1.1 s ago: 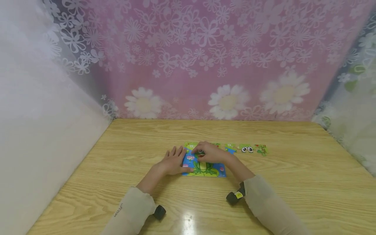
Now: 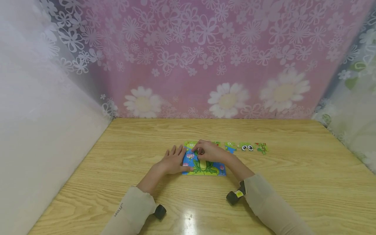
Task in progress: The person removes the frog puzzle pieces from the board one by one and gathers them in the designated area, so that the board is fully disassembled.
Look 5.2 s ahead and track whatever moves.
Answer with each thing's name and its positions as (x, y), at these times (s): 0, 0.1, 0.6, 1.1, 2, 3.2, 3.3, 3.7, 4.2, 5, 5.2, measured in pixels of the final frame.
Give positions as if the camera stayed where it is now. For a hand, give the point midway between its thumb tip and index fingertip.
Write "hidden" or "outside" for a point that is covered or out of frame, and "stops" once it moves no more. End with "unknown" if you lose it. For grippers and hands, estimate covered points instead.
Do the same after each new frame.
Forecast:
blue puzzle piece with pink lotus: (191, 155) (191, 155) (192, 154) (202, 151) (232, 154) (234, 159) stops
right hand: (199, 154) (198, 154) (199, 153) (209, 150) (239, 153) stops

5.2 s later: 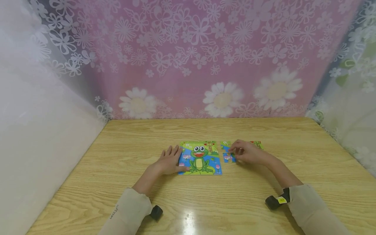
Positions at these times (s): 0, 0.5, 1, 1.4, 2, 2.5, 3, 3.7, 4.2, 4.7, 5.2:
frog mouth puzzle piece: (199, 157) (199, 157) (199, 157) (199, 155) (199, 156) (202, 154) (215, 153) (236, 152) (246, 156) stops
right hand: (235, 154) (215, 152) (202, 156) (201, 155) (202, 156) (206, 154) (220, 152) (241, 151) (250, 155) (250, 157) (250, 158)

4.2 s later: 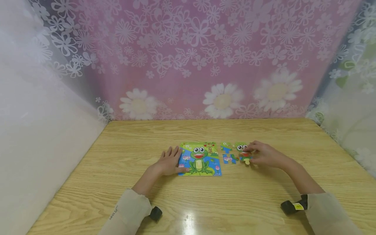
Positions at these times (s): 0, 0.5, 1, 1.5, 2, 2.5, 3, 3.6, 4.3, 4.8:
right hand: (250, 156) (250, 158) (250, 159) (250, 159) (251, 159) (243, 154) (223, 155) (214, 158) (213, 157) (216, 154)

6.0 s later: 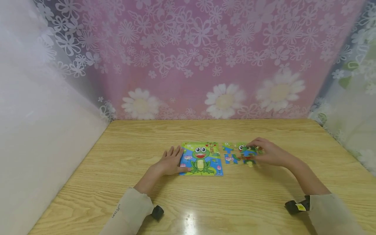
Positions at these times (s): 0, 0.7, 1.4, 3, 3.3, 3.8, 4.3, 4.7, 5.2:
blue and green pond edge puzzle piece: (250, 152) (262, 155) (264, 158) stops
right hand: (252, 152) (266, 155) (267, 158) (268, 159) (264, 155) (240, 154) (214, 156) (199, 160) (194, 162)

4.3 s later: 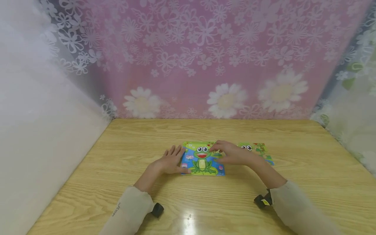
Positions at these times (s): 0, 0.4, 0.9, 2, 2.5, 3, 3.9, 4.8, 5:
lotus and lily pad corner puzzle piece: (188, 168) (188, 168) (188, 168) (187, 168) (187, 167) (187, 165) (187, 164) (190, 163) (196, 162)
right hand: (216, 156) (201, 159) (196, 162) (196, 163) (196, 163) (196, 162) (196, 162) (200, 159) (206, 159)

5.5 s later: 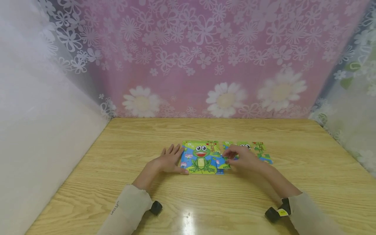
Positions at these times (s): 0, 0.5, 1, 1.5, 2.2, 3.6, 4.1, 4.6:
lotus and lily pad corner puzzle piece: (223, 163) (235, 168) (236, 171) (236, 171) stops
right hand: (228, 159) (241, 165) (241, 168) (241, 168) (241, 168) (208, 164) stops

